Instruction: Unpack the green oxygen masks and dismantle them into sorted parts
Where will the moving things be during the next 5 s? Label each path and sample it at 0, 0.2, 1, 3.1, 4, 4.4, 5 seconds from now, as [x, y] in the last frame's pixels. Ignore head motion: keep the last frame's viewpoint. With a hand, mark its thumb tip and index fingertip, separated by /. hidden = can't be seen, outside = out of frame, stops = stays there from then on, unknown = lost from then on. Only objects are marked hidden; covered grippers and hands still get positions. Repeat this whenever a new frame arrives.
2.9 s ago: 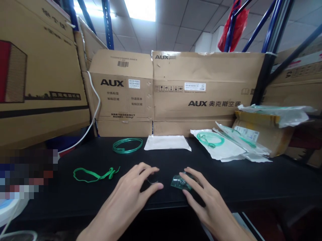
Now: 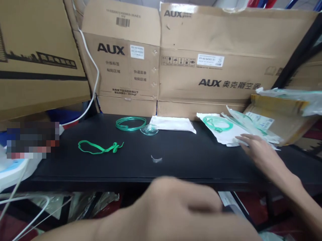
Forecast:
white and clear mask pouch: [224, 130] [222, 127] [225, 147] hidden [171, 121] stops
coiled green oxygen tube: [218, 124] [218, 123] [220, 138] [221, 154] [201, 165] [182, 162] [179, 160]
clear green oxygen mask: [210, 121] [209, 120] [207, 136] [213, 141] [213, 161] [193, 162] [193, 165]
green elastic strap: hidden hidden hidden [212, 160] [191, 148] [182, 146] [183, 147]
right hand: [238, 141]/[234, 138] [239, 134]/[235, 138] [247, 159]/[242, 158] [224, 179]/[219, 164] [215, 171]/[203, 157] [195, 168]/[185, 157] [194, 171]/[186, 158]

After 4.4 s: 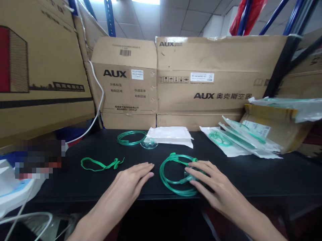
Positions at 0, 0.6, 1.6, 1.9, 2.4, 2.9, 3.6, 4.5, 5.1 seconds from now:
coiled green oxygen tube: [180, 175] [177, 174] [179, 174] [175, 177] [176, 160] [131, 135] stops
clear green oxygen mask: [191, 175] [190, 178] [202, 186] [243, 176] [206, 164] [206, 167] [199, 172] [200, 184] [210, 173]
green elastic strap: [181, 159] [182, 160] [196, 167] [251, 166] [207, 154] [204, 156] [185, 171] [184, 194] [186, 177]
left hand: [152, 174]/[156, 164] [188, 189]/[186, 184] [192, 199]/[184, 204] [183, 195]/[176, 204] [172, 166]/[174, 166] [135, 136]/[133, 131] [178, 176]/[188, 180] [187, 183]/[187, 191] [180, 175]/[181, 175]
right hand: [195, 181]/[184, 170] [194, 184]/[184, 171] [218, 207]/[196, 194] [242, 189]/[229, 175] [212, 173]/[204, 160] [210, 174]/[203, 161] [203, 179]/[199, 170] [200, 195]/[196, 174] [212, 179]/[204, 165]

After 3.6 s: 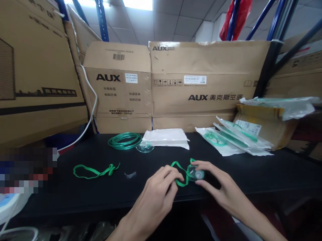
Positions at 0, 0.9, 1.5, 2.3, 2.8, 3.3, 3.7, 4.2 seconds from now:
clear green oxygen mask: [195, 173] [196, 186] [206, 173] [217, 157] [204, 167] [198, 171] [192, 173] [187, 173]
green elastic strap: [181, 173] [181, 196] [182, 180] [188, 182] [170, 184] [90, 176] [80, 183] [80, 183]
left hand: [175, 179]/[185, 183] [183, 185]/[184, 194] [177, 177]/[177, 177] [180, 183]/[183, 192] [163, 173]/[173, 179] [89, 153]/[95, 153] [185, 182]/[182, 160] [182, 180]/[183, 181]
right hand: [199, 181]/[195, 171] [196, 196]/[191, 176] [208, 180]/[200, 166] [218, 161]/[215, 151] [203, 173]/[200, 159] [199, 176]/[194, 162] [195, 186]/[188, 169] [191, 178]/[185, 163]

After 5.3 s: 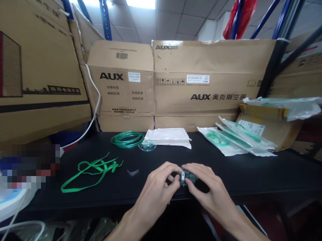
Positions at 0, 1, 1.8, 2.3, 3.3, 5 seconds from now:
clear green oxygen mask: [187, 176] [186, 174] [186, 172] [188, 172] [150, 143] [141, 145]
curved metal nose clip: [183, 177] [184, 174] [153, 176] [127, 168] stops
left hand: [180, 176]/[183, 177] [185, 179]/[188, 184] [152, 175]/[153, 179] [182, 178]/[190, 165] [151, 146]/[159, 138] [187, 181]/[190, 173]

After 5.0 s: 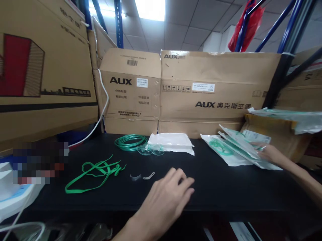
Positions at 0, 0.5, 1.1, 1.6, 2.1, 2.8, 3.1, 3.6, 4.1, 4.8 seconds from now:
white and clear mask pouch: hidden hidden [214, 182] [170, 133] [173, 138] stops
coiled green oxygen tube: hidden hidden [220, 185] [240, 186] [196, 191] [179, 182] [176, 181] [176, 183] [159, 177] [140, 111]
clear green oxygen mask: hidden hidden [194, 176] [214, 167] [200, 168] [208, 183] [209, 195] [204, 203] [240, 193] [207, 184]
green elastic strap: hidden hidden [206, 186] [225, 184] [189, 171] [187, 166] [197, 170] [200, 174] [225, 177] [209, 164]
left hand: [190, 190]/[194, 182] [137, 173]/[142, 168] [186, 154]/[177, 162] [155, 127]/[152, 125] [191, 175]/[193, 171] [192, 207]/[190, 188] [196, 209]/[189, 205] [191, 217]/[178, 213] [171, 196]/[160, 204] [138, 111]/[136, 116]

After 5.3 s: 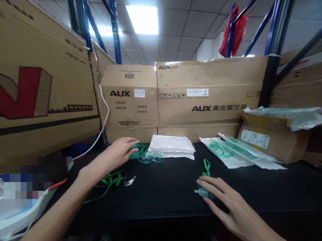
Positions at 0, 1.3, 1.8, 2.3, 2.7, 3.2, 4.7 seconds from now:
clear green oxygen mask: [205, 191] [198, 186] [203, 186] [199, 191] [221, 170] [202, 183] [189, 183]
green elastic strap: [206, 167] [183, 191] [187, 190] [180, 189] [181, 194] [112, 166] [107, 177]
left hand: [139, 149]/[141, 143] [189, 204]/[188, 195] [181, 192]/[186, 204] [189, 204]/[194, 187] [185, 197]/[190, 206] [115, 154]/[119, 150] [183, 188]/[188, 190]
right hand: [208, 200]/[197, 182] [201, 193]/[193, 179] [208, 191]/[198, 182] [200, 199]/[190, 182] [219, 174]/[214, 165] [206, 190]/[199, 174] [191, 190]/[186, 180]

